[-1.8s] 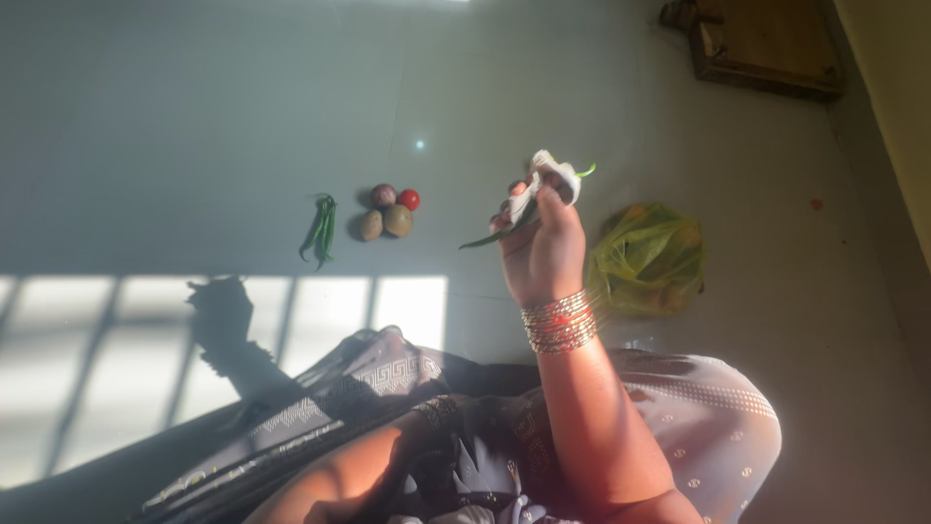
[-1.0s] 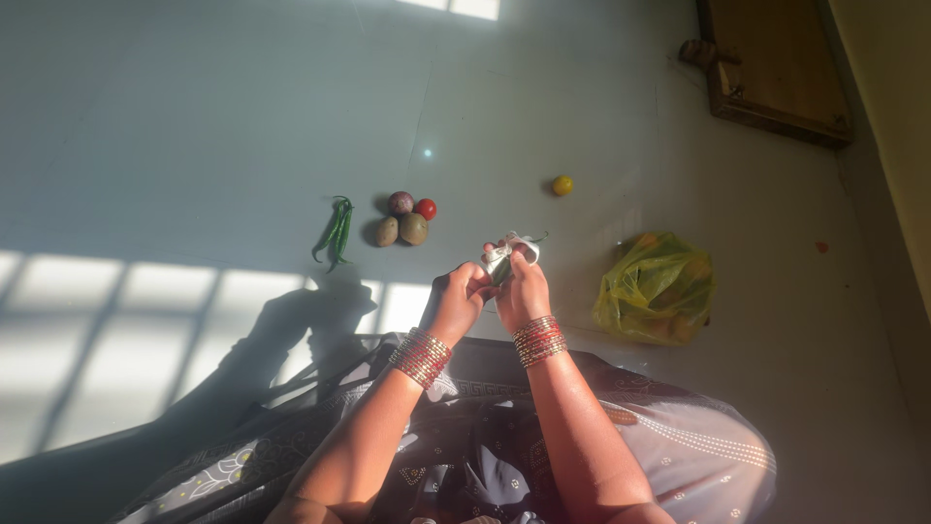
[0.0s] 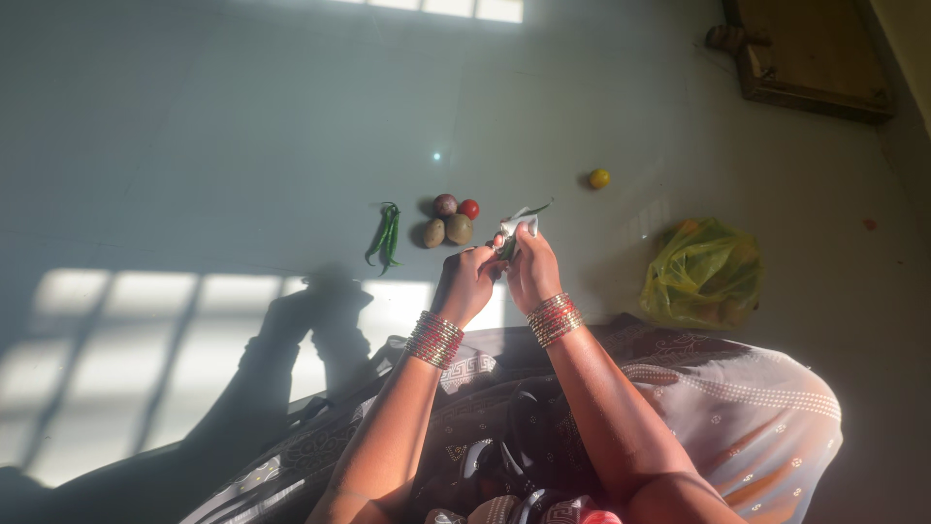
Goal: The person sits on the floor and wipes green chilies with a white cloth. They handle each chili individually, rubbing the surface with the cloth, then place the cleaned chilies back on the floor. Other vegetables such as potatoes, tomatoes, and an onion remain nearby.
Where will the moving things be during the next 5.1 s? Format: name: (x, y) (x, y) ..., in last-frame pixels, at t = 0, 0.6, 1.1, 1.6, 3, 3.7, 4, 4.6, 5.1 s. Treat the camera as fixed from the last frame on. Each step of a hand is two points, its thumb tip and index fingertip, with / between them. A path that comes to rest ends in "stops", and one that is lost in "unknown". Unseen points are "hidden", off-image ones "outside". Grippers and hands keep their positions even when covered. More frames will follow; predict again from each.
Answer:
white cloth: (516, 230) (512, 243) (506, 237) (494, 242) (519, 243) (516, 245) (495, 249) (494, 253) (505, 247)
left hand: (499, 263)/(501, 260) (489, 268)/(492, 273) (486, 259)/(487, 271) (479, 256)/(478, 260) (493, 278)/(497, 285) (492, 273)/(495, 276) (477, 262)/(480, 270) stops
right hand: (524, 227)/(507, 229) (526, 236)/(505, 240) (516, 233)/(493, 235) (496, 240)/(483, 241) (528, 239)/(511, 244) (524, 243)/(508, 245) (498, 251)/(484, 253) (494, 253)/(481, 258) (505, 249)/(489, 252)

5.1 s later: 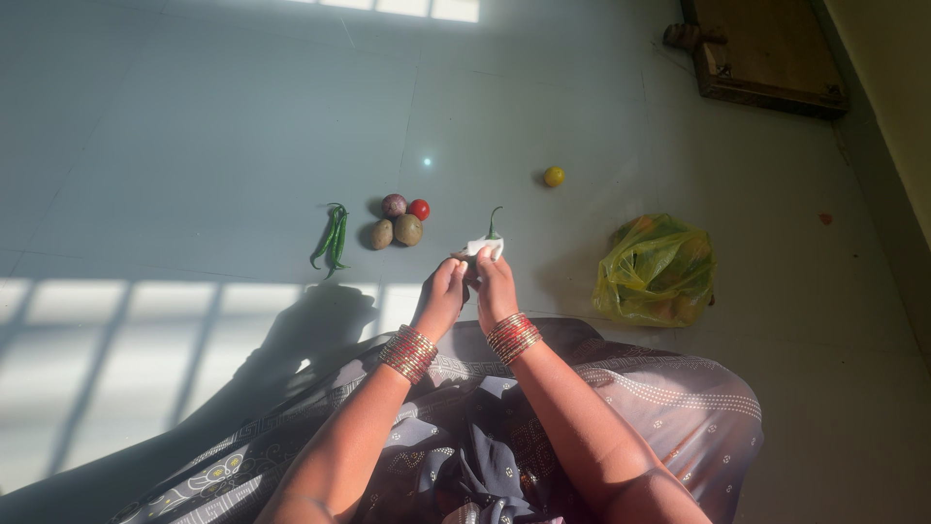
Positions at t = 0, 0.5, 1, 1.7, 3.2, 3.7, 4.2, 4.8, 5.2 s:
left hand: (460, 265)/(465, 267) (469, 280)/(478, 280) (470, 276)/(476, 287) (476, 272)/(477, 282) (472, 265)/(476, 268) (472, 271)/(479, 292) (450, 256)/(462, 277) (458, 260)/(468, 264) (467, 272)/(470, 275)
right hand: (484, 249)/(469, 254) (499, 241)/(481, 237) (483, 247)/(469, 251) (502, 240)/(486, 244) (494, 245)/(480, 248) (509, 236)/(495, 238) (468, 252)/(454, 257) (475, 251)/(457, 260) (503, 237)/(484, 242)

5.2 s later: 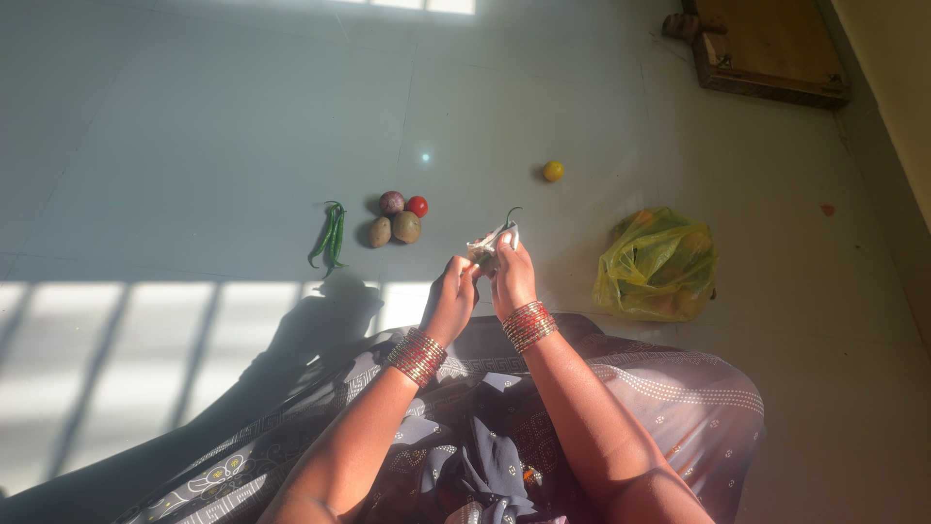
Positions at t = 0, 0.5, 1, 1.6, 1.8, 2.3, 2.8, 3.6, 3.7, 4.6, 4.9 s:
white cloth: (493, 242) (490, 241) (474, 251) (470, 249) (498, 241) (473, 250) (490, 246) (475, 249) (475, 248) (498, 242) (473, 248)
left hand: (469, 270)/(472, 272) (474, 279)/(480, 280) (459, 275)/(471, 274) (459, 266)/(470, 280) (473, 273)/(479, 290) (457, 264)/(467, 271) (467, 274)/(477, 271) (461, 264)/(469, 274) (460, 265)/(470, 274) (474, 283)/(485, 292) (468, 270)/(474, 273)
right hand: (505, 234)/(486, 239) (502, 237)/(483, 242) (479, 244)/(463, 254) (475, 244)/(464, 254) (510, 235)/(491, 243) (476, 248)/(465, 254) (496, 246)/(484, 250) (482, 247)/(469, 256) (482, 248)/(469, 254) (512, 232)/(491, 242) (480, 245)/(467, 256)

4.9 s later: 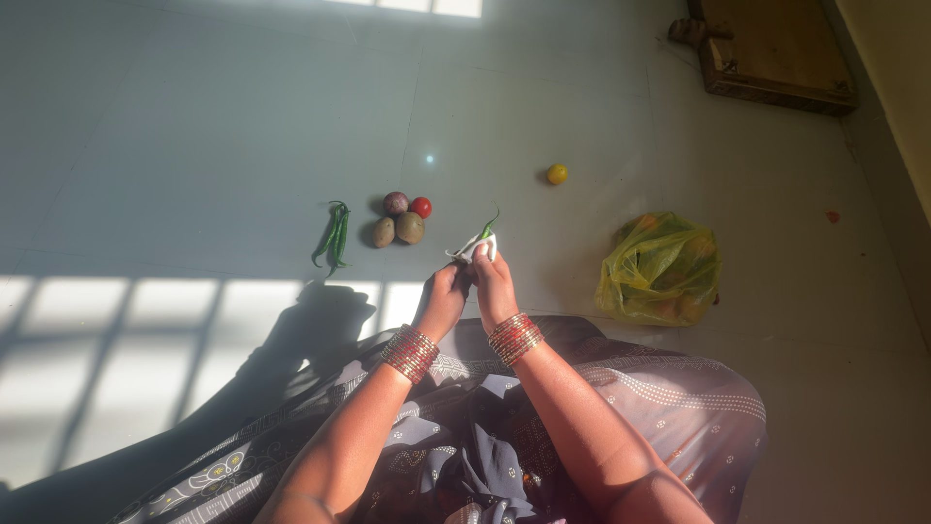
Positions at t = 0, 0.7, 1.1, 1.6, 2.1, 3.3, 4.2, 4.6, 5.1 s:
green chili: (479, 245) (477, 245) (496, 259) (496, 259) (481, 258) stops
white cloth: (476, 249) (473, 249) (503, 240) (502, 242) (481, 249) (477, 247) (487, 243) (477, 249) (483, 243)
right hand: (483, 245)/(470, 257) (482, 245)/(469, 256) (512, 234)/(492, 240) (514, 233)/(496, 241) (488, 243)/(477, 254) (486, 247)/(470, 252) (495, 239)/(478, 247) stops

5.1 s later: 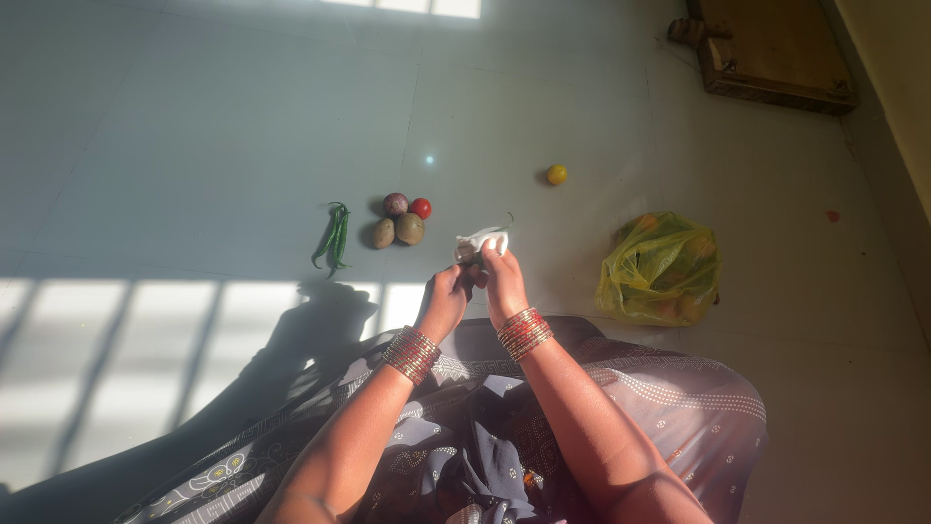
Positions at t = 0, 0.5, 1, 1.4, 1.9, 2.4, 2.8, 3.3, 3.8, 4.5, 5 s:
green chili: (482, 256) (479, 250) (450, 272) (412, 239) (442, 225) (472, 234) (488, 241) (499, 253) (486, 238) (482, 232) (498, 239)
white cloth: (483, 243) (473, 251) (446, 278) (449, 271) (478, 251) (468, 250) (486, 243) (498, 243) (479, 246) (472, 248) (489, 246)
left hand: (472, 271)/(480, 278) (443, 250)/(446, 247) (447, 247)/(443, 246) (376, 214)/(378, 218) (408, 231)/(406, 232) (440, 245)/(437, 243) (470, 264)/(468, 257) (477, 279)/(480, 275) (466, 266)/(471, 267) (458, 252)/(470, 264) (470, 275)/(479, 274)
right hand: (488, 239)/(471, 248) (471, 251)/(465, 254) (439, 273)/(436, 276) (449, 269)/(447, 276) (487, 245)/(471, 245) (473, 247)/(455, 246) (490, 242)/(474, 241) (509, 235)/(492, 240) (490, 243)/(471, 246) (476, 250)/(460, 252) (500, 239)/(484, 247)

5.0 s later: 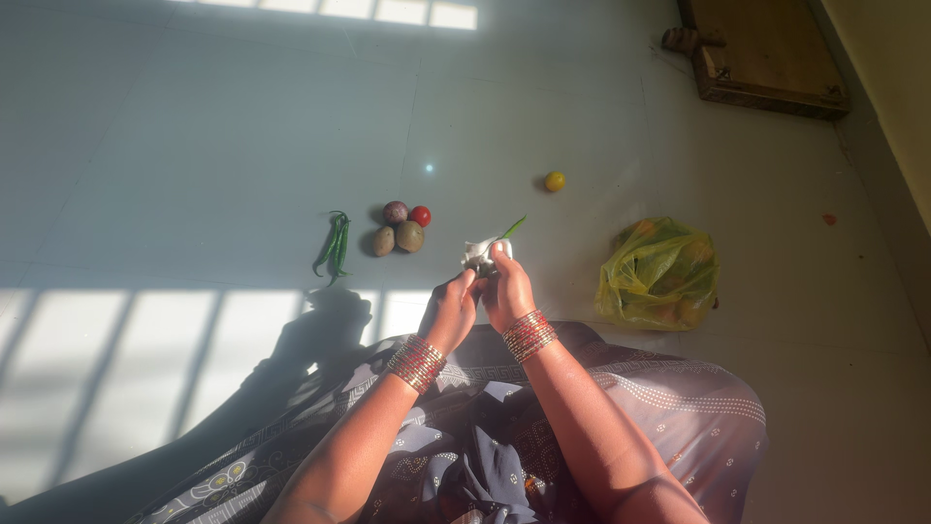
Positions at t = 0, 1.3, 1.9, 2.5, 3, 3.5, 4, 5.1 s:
green chili: (496, 245) (490, 241) (483, 242) (475, 243) (489, 259) (499, 266) (490, 254) (490, 250)
white cloth: (487, 252) (479, 252) (469, 256) (468, 256) (487, 250) (504, 247) (484, 251) (482, 253)
right hand: (498, 245)/(483, 252) (486, 245)/(471, 258) (477, 251)/(463, 264) (473, 250)/(459, 263) (495, 246)/(476, 251) (513, 242)/(495, 243) (494, 245)/(475, 251) (488, 251)/(471, 262)

